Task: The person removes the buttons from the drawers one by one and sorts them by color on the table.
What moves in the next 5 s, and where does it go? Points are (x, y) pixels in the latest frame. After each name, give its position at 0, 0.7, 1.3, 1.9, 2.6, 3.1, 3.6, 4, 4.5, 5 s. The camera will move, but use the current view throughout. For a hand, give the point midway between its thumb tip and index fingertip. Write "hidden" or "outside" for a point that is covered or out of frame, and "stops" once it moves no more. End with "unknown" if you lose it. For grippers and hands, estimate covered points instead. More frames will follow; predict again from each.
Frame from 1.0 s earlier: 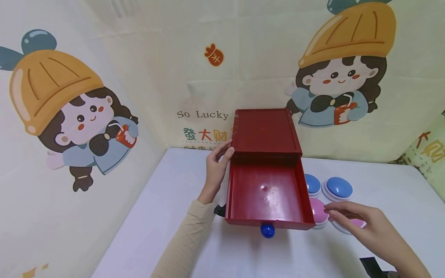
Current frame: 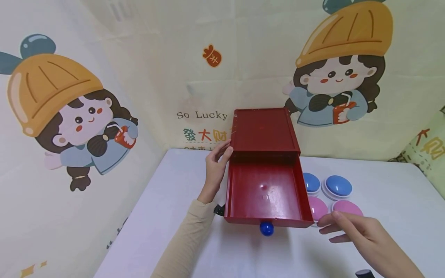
right hand: (326, 219) (313, 230) (299, 238) (282, 237) (273, 233) (269, 230) (266, 228) (264, 230) (259, 234) (259, 233)

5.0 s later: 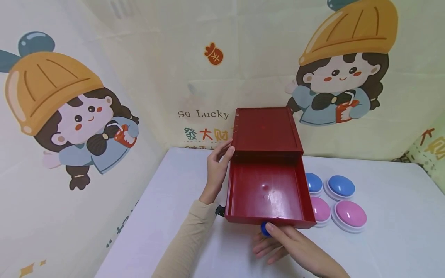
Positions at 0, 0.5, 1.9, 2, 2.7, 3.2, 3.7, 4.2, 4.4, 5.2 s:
red drawer with blue knob: (269, 192) (269, 191) (269, 185) (269, 184) (268, 181) (268, 178) (268, 176) (268, 174) stops
right hand: (261, 234) (261, 231) (262, 217) (261, 215) (261, 207) (261, 204) (259, 200) (259, 194) (259, 193) (258, 186)

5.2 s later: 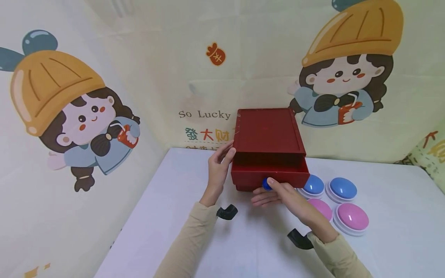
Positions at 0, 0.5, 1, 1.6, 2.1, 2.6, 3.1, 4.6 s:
red drawer with blue knob: (270, 172) (269, 170) (269, 169) (269, 167) (269, 165) (269, 164) stops
right hand: (260, 188) (260, 183) (260, 179) (260, 176) (260, 174) (260, 172) stops

